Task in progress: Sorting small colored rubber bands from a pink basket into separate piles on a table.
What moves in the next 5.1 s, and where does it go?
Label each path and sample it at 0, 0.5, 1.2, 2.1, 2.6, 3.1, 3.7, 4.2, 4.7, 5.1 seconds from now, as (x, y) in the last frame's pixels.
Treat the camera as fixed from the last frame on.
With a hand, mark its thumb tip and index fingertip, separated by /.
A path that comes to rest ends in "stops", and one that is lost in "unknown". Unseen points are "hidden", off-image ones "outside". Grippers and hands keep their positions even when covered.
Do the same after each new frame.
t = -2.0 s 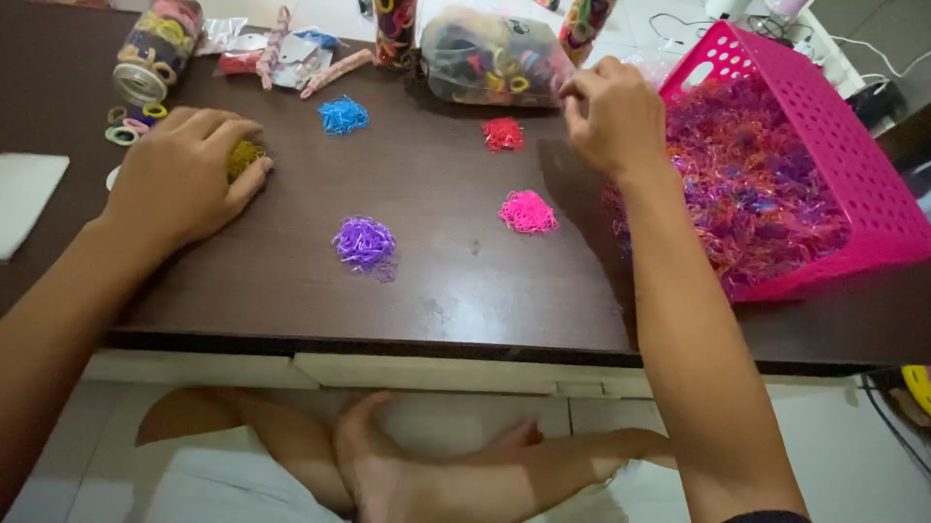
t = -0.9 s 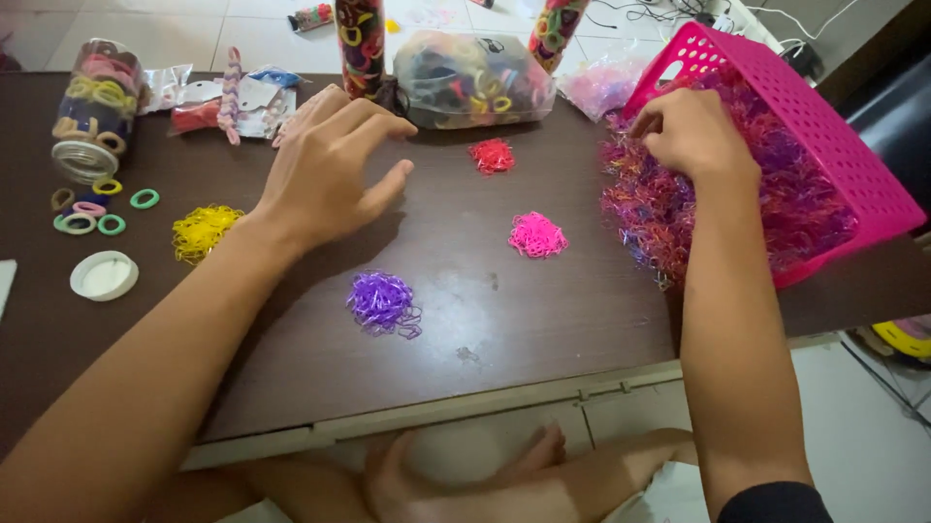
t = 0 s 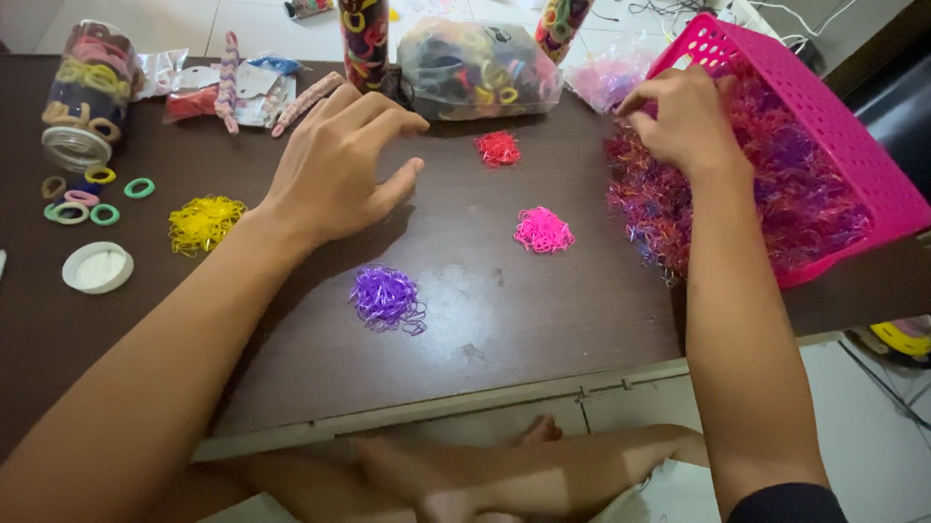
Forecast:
small blue rubber band: hidden hidden hidden (505, 150) (464, 172) hidden hidden hidden hidden hidden
left hand: (422, 160)/(421, 128) (421, 165)/(424, 135) (421, 168)/(424, 136) (451, 180)/(445, 145) (459, 176)/(459, 173) (320, 120)/(322, 122) (357, 158)/(349, 133) stops
right hand: (629, 122)/(619, 119) (633, 133)/(618, 126) (624, 133)/(619, 128) (509, 150)/(505, 148) (468, 177)/(461, 164) (551, 109)/(549, 101) (626, 132)/(612, 128) (604, 143)/(620, 131) (618, 133)/(618, 137) (612, 131)/(612, 130)

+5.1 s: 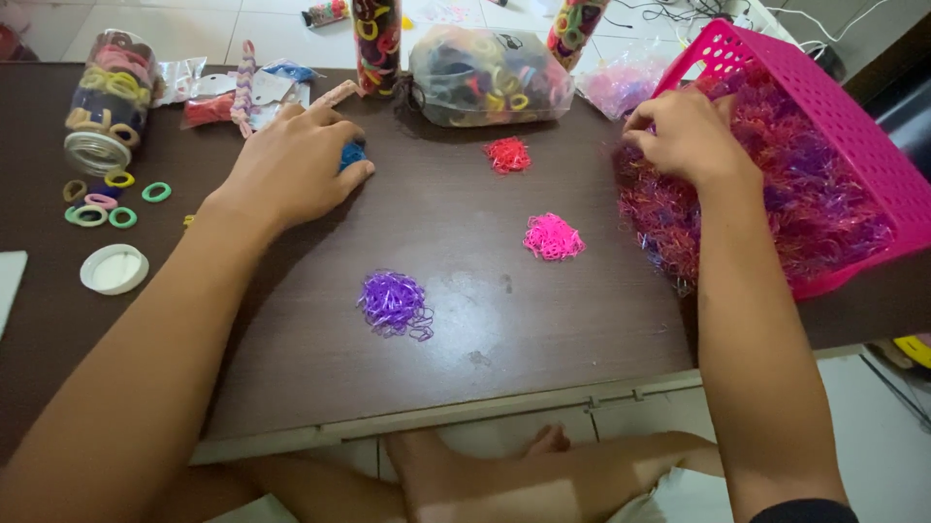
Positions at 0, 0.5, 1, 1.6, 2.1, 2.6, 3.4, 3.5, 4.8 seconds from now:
right hand: (624, 138)/(624, 137) (538, 125)/(539, 124) (572, 106)/(568, 105) (650, 126)/(634, 112) (647, 156)/(644, 146) (645, 121)/(650, 112) (630, 138)/(625, 132) (627, 136)/(620, 131) (568, 184)/(561, 188)

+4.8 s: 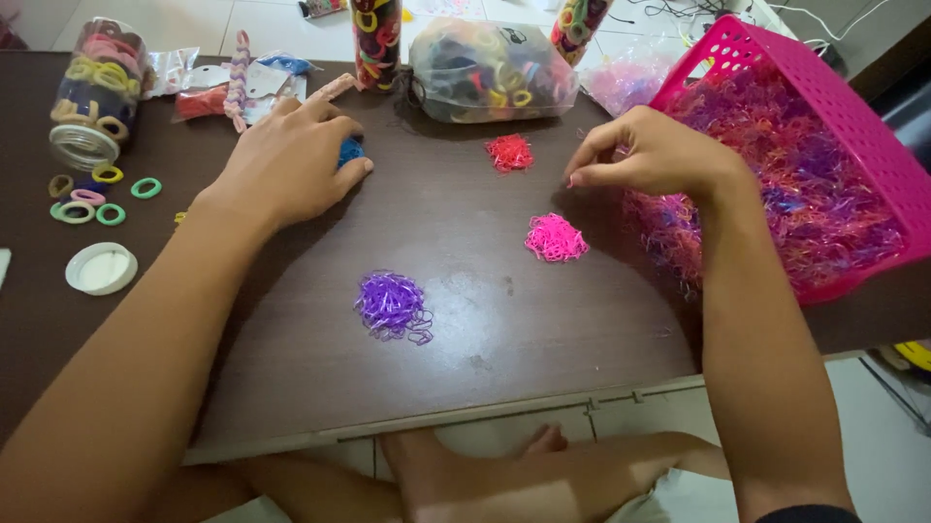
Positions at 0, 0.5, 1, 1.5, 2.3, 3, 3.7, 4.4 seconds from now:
small purple rubber band: hidden hidden hidden hidden (475, 186) (417, 265) (410, 268) (410, 268)
left hand: (367, 164)/(359, 140) (367, 163)/(359, 140) (366, 162)/(358, 143) (369, 166)/(359, 134) (469, 197)/(464, 189) (415, 258)/(413, 258) (408, 255)/(420, 241) (403, 258)/(416, 238)
right hand: (572, 183)/(564, 187) (615, 140)/(612, 141) (617, 169)/(626, 169) (581, 149)/(583, 153) (474, 191)/(475, 171) (493, 184)/(511, 170) (624, 131)/(639, 136) (608, 144)/(621, 146)

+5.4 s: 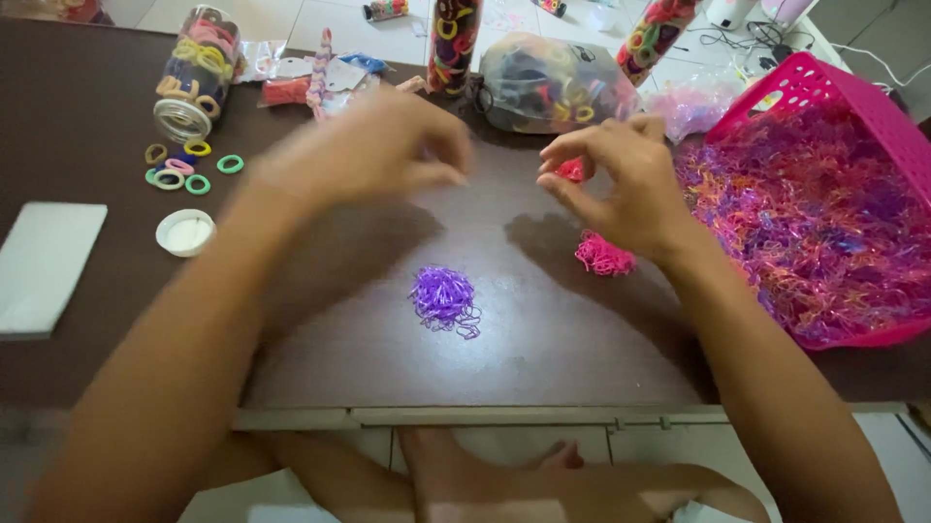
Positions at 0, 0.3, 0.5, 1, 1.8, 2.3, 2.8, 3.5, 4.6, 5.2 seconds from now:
small yellow rubber band: (465, 179) (303, 178) hidden hidden hidden hidden hidden hidden hidden hidden
small blue rubber band: hidden hidden hidden hidden hidden hidden (546, 171) (516, 181) hidden hidden
left hand: (459, 181)/(455, 181) (288, 160)/(300, 165) (313, 193)/(309, 167) (493, 233)/(472, 224) (487, 240)/(471, 231) (488, 238)/(472, 228) (489, 217)/(491, 182) (507, 190)/(494, 186) (442, 171)/(442, 147) (441, 172)/(441, 153)
right hand: (541, 181)/(547, 163) (643, 146)/(640, 133) (685, 162)/(677, 158) (697, 186)/(697, 186) (699, 180)/(699, 170) (703, 157)/(708, 156) (539, 164)/(536, 122) (514, 179)/(522, 153) (691, 158)/(677, 149) (622, 158)/(637, 163)

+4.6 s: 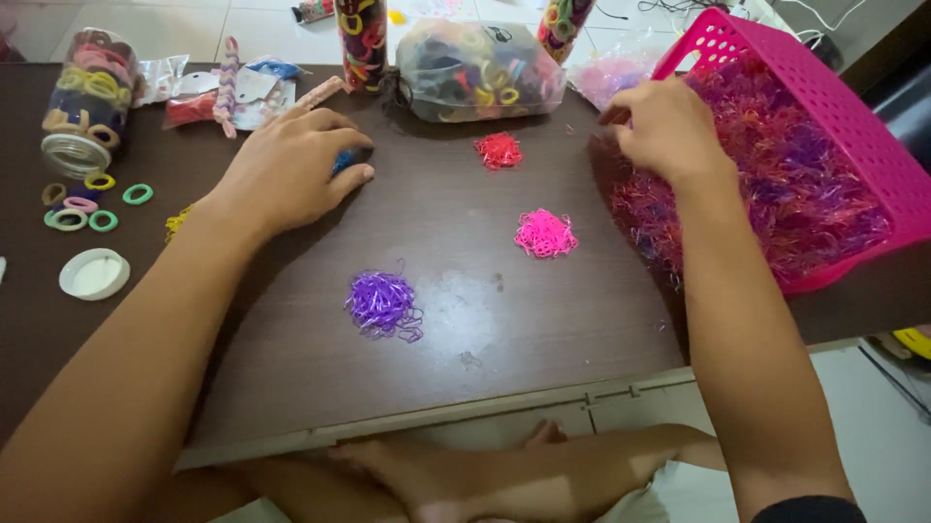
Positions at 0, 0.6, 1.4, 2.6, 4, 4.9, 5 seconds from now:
right hand: (620, 127)/(606, 119) (554, 136)/(571, 138) (602, 125)/(561, 120) (597, 130)/(616, 132) (560, 160)/(554, 151) (554, 169)/(551, 158) (550, 164)/(555, 159)

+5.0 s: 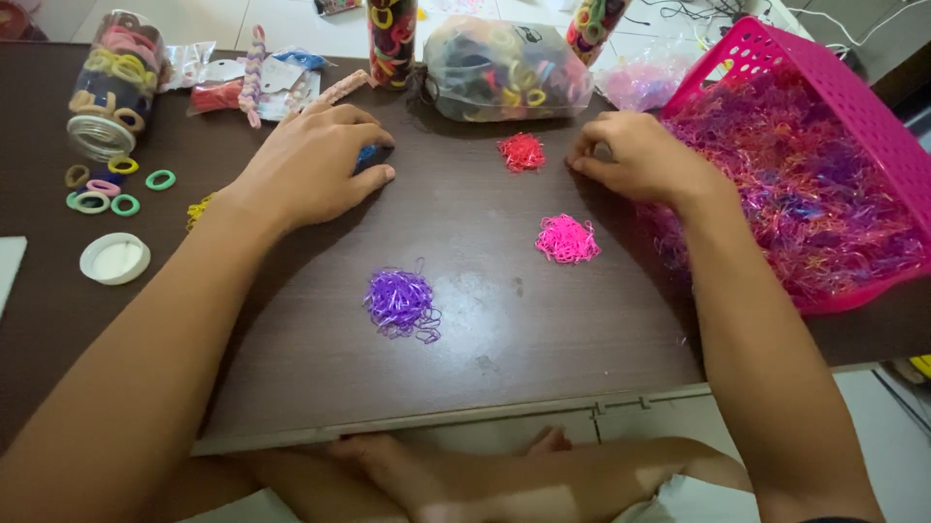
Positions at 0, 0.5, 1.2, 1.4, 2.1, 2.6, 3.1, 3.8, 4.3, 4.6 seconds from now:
small pink rubber band: hidden hidden hidden hidden (580, 172) (557, 208) stops
right hand: (574, 168)/(578, 163) (666, 93)/(653, 83) (646, 146)/(651, 157) (634, 138)/(635, 149) (580, 171)/(587, 167) (573, 199)/(553, 209) (609, 197)/(590, 205) (672, 146)/(654, 147) (637, 145)/(649, 151) (641, 151)/(641, 148)

